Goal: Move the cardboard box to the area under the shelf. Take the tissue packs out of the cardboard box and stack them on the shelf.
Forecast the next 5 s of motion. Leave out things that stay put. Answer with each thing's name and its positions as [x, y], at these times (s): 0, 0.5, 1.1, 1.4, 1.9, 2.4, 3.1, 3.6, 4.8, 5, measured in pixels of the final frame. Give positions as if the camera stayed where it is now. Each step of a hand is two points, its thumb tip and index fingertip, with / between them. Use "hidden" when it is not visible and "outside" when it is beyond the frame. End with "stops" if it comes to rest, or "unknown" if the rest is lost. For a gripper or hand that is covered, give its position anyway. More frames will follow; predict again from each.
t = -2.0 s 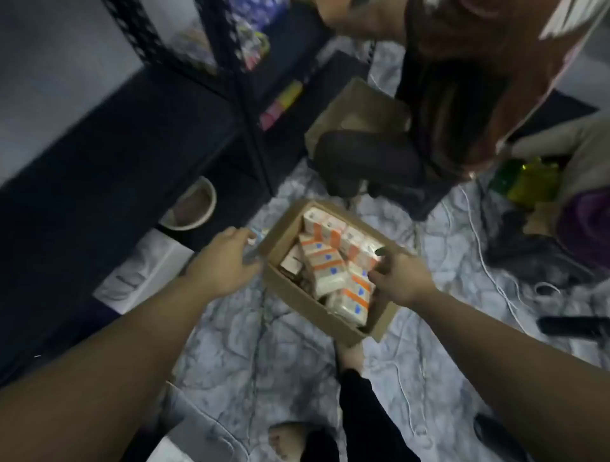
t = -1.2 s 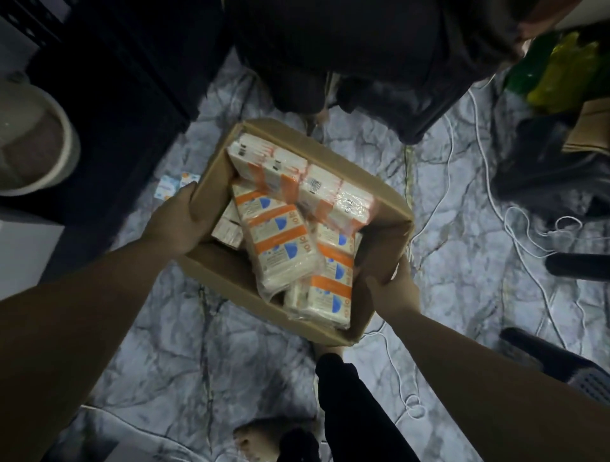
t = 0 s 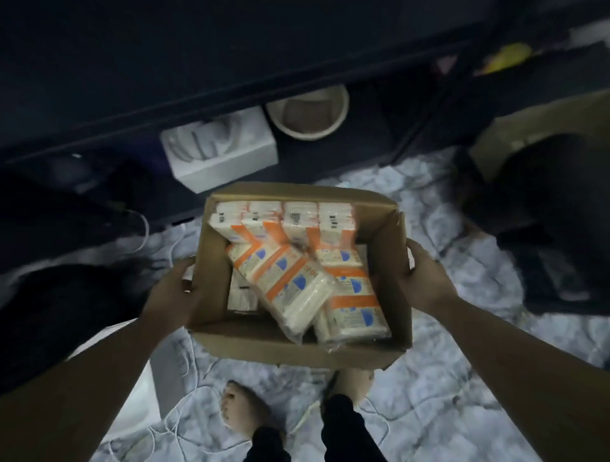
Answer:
open brown cardboard box: [299, 274] [264, 262] [262, 265] [264, 271] stops
orange and white tissue pack: [284, 223] [284, 223] [284, 223] [284, 223] [284, 223] [213, 236] [245, 233] [297, 246] [208, 47] hidden
orange and white tissue pack: [281, 281] [281, 281] [281, 281] [281, 281] [281, 281] [257, 287] [242, 281] [237, 273] outside hidden
left hand: [203, 288]/[202, 266] [169, 312]/[162, 296] [173, 316]/[157, 298] [206, 325]/[197, 313] [226, 280]/[217, 273] [230, 285]/[225, 279] [240, 295]/[228, 287] [253, 252]/[219, 269] unknown
right hand: [397, 266]/[399, 238] [317, 234]/[316, 211] [321, 249]/[316, 219] [298, 277]/[306, 269] [235, 234]/[242, 204] [226, 244]/[231, 205] [262, 247]/[274, 220] [292, 269]/[318, 247] unknown

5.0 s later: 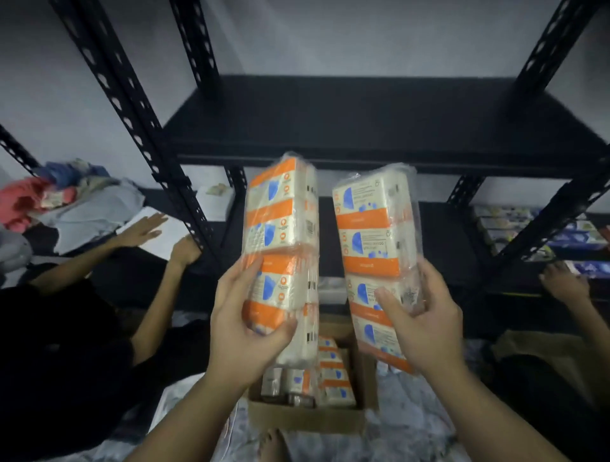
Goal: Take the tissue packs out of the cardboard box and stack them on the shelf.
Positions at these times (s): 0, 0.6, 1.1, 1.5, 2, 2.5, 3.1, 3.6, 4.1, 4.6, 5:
orange and white tissue pack: [379, 265] [387, 116] [354, 99] [359, 112] [379, 112] [372, 103] [441, 105] [467, 111] [464, 114] [477, 112] [507, 106]
orange and white tissue pack: [281, 259] [232, 82] [232, 60] [262, 80] [295, 58] [295, 64] [316, 26] stops
left hand: [293, 319]/[265, 262] [259, 170]/[229, 102] [267, 115]/[253, 73] [290, 120]/[278, 91] [314, 109]/[304, 82] [318, 110]/[311, 80] [384, 102]/[388, 70] [415, 119]/[428, 83] [392, 106]/[406, 89] [410, 98]/[422, 86] [449, 85]/[463, 70]
right hand: [380, 295]/[405, 257] [384, 147]/[421, 107] [350, 97]/[373, 86] [356, 95]/[374, 91] [379, 87]/[395, 79] [340, 114]/[365, 83] [443, 120]/[455, 88] [487, 152]/[518, 103] [501, 156]/[519, 120] [520, 144]/[542, 122] [533, 136]/[559, 114]

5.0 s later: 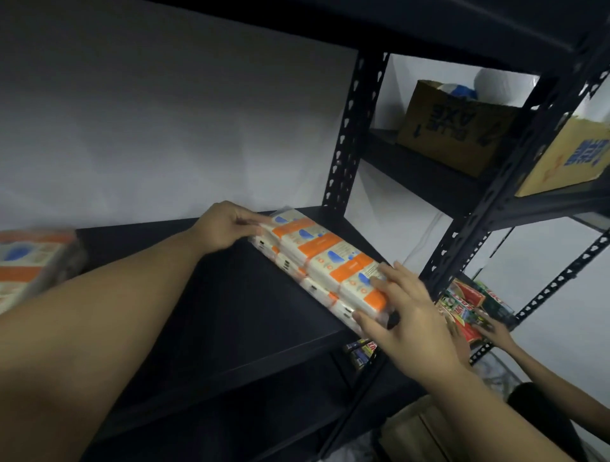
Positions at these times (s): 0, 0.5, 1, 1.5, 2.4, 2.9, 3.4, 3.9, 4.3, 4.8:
orange and white tissue pack: [322, 270] [341, 252] [343, 250] [338, 265] stops
orange and white tissue pack: [29, 267] [29, 267] [29, 267] [29, 267] outside [114, 330] [78, 335] [57, 328] [90, 291] [334, 212]
left hand: [259, 233]/[269, 218] [287, 215]/[294, 206] [288, 213]/[287, 202] [239, 230]/[235, 210] [93, 299]/[47, 246] [202, 327]/[215, 248] [38, 369]/[24, 278] [11, 337]/outside [41, 286]/[38, 232] [263, 190]/[261, 165]
right hand: [358, 315]/[371, 279] [360, 292]/[377, 267] [353, 294]/[376, 264] [303, 309]/[319, 274] [234, 330]/[252, 290] [234, 328]/[281, 261] [192, 319]/[223, 251] [187, 305]/[213, 256] [236, 282]/[264, 237] [392, 244]/[424, 220]

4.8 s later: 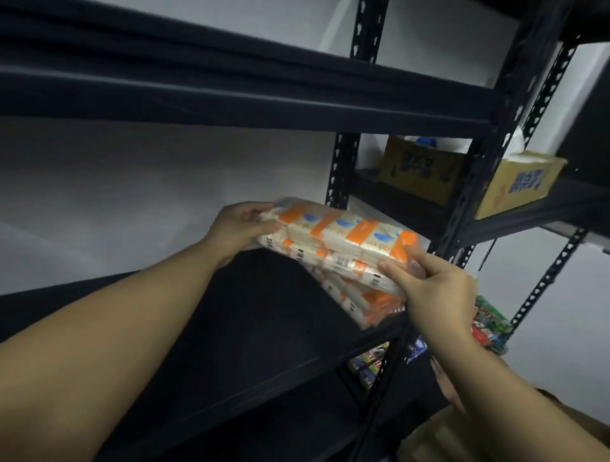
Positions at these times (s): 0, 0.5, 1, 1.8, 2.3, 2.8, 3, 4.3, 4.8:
orange and white tissue pack: [338, 245] [355, 246] [357, 254] [351, 254] stops
left hand: [277, 231]/[273, 210] [308, 227]/[307, 213] [309, 227]/[307, 216] [336, 264]/[312, 236] [357, 278]/[316, 236] [358, 272]/[310, 233] [358, 270]/[312, 232] outside outside
right hand: [383, 265]/[405, 244] [377, 269]/[390, 269] [366, 285]/[398, 265] [339, 230]/[351, 214] [332, 232]/[338, 226] [334, 230]/[341, 228] [336, 231]/[342, 230] outside/[298, 445] outside

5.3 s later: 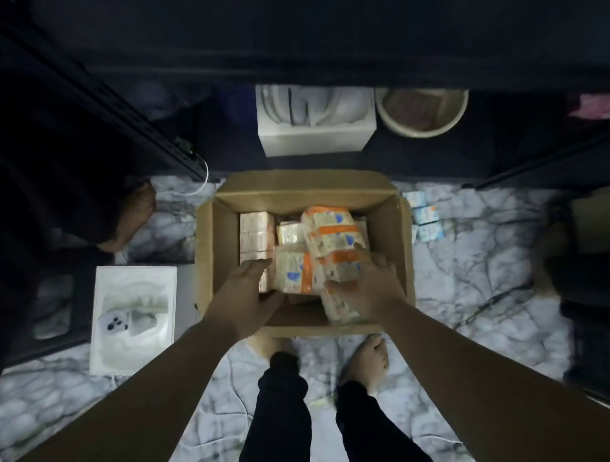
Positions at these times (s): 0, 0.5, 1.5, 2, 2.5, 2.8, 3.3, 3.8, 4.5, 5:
orange and white tissue pack: [337, 259] [337, 261] [356, 264] [540, 271] hidden hidden hidden hidden hidden hidden
orange and white tissue pack: [297, 272] [306, 272] [308, 284] [220, 291] hidden hidden hidden hidden hidden hidden
left hand: [279, 293]/[268, 259] [295, 280]/[283, 249] [299, 283]/[281, 257] [168, 308]/[53, 181] unknown
right hand: [323, 281]/[354, 245] [325, 284]/[360, 241] [358, 295]/[379, 238] [505, 404]/[556, 184] unknown

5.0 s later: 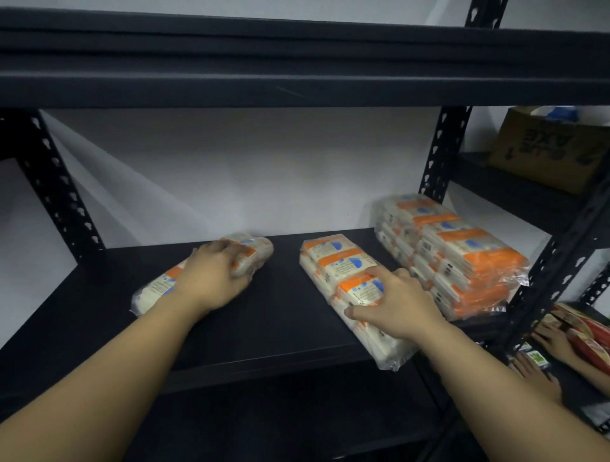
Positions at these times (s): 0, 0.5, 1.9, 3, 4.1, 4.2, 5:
orange and white tissue pack: [355, 293] [363, 297] [360, 293] [473, 205] [455, 212] stops
left hand: [254, 274]/[247, 251] [349, 320]/[320, 277] [322, 245]/[317, 243] [426, 158]/[417, 174] [452, 229]/[420, 195] [458, 235]/[414, 196] [459, 241]/[411, 195]
right hand: [345, 309]/[367, 271] [347, 268]/[361, 260] [380, 355]/[410, 293] [491, 242]/[542, 201] [440, 189]/[452, 175] [437, 186]/[448, 179] [433, 188]/[454, 181]

